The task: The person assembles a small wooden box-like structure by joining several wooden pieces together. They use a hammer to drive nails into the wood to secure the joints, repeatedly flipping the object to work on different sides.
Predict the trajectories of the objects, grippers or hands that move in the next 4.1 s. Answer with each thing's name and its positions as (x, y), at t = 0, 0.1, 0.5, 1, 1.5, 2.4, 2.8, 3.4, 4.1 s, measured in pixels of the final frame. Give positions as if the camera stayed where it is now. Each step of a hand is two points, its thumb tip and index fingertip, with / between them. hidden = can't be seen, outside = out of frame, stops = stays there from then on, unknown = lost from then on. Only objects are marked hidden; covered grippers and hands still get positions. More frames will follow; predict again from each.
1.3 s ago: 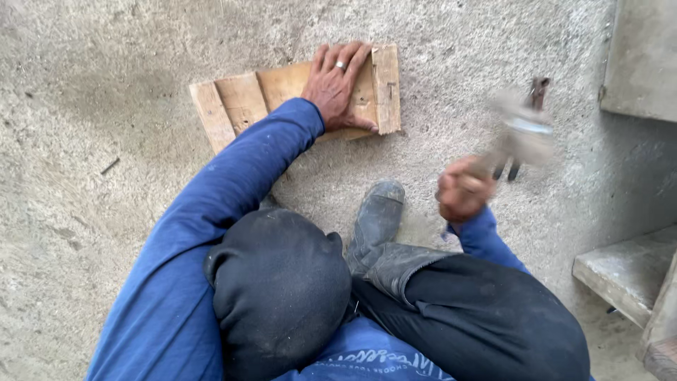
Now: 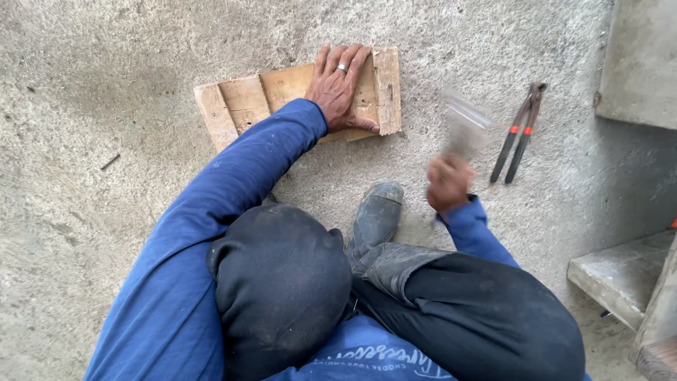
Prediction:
small wooden box-like structure with orange top: (298, 103) (300, 102) (300, 104) (301, 102) (308, 106) (304, 96) (311, 121) (313, 121) (311, 126)
claw hammer with wooden handle: (459, 143) (424, 118) (434, 129) (417, 124) (463, 143) (455, 147) stops
dark metal nail: (110, 162) (110, 162) (110, 162) (110, 162) (110, 162) (110, 162) (110, 162) (110, 162) (103, 150)
left hand: (377, 135)/(363, 47) (374, 135)/(361, 47) (376, 134)/(362, 48) (377, 133)/(362, 45) (251, 92)/(190, 47) (233, 149)/(188, 113) (202, 124)/(180, 111) (188, 130)/(178, 116) (109, 148)/(105, 151)
right hand: (441, 153)/(436, 160) (427, 152)/(431, 155) (423, 155)/(427, 158) (422, 152)/(426, 157) (457, 157)/(471, 163) (405, 143)/(415, 121) (416, 128)/(421, 115) (401, 125)/(419, 103) (427, 141)/(428, 137)

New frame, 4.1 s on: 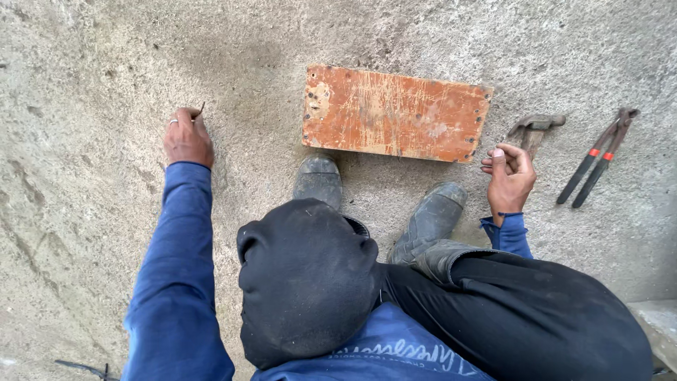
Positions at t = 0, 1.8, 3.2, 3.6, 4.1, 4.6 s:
small wooden box-like structure with orange top: (395, 114) (395, 114) (381, 72) (369, 89) (373, 89) (375, 91)
claw hammer with wooden handle: (526, 153) (526, 153) (493, 110) (465, 91) (391, 36) (426, 24)
left hand: (203, 111)/(199, 113) (299, 116)/(294, 111) (332, 78)/(321, 79) (352, 75)/(324, 72) (358, 74)/(332, 71) (358, 73)/(334, 70)

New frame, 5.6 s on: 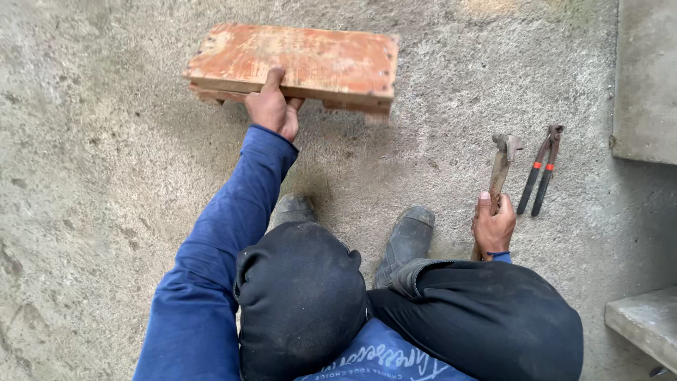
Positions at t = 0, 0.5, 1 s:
small wooden box-like structure with orange top: (293, 68) (280, 59) (288, 96)
claw hammer with wooden handle: (497, 182) (486, 181) (480, 182)
left hand: (280, 69)/(277, 69) (272, 37)/(265, 46) (286, 124)/(285, 141)
right hand: (484, 193)/(484, 205) (473, 193)/(473, 205) (469, 195)/(468, 207)

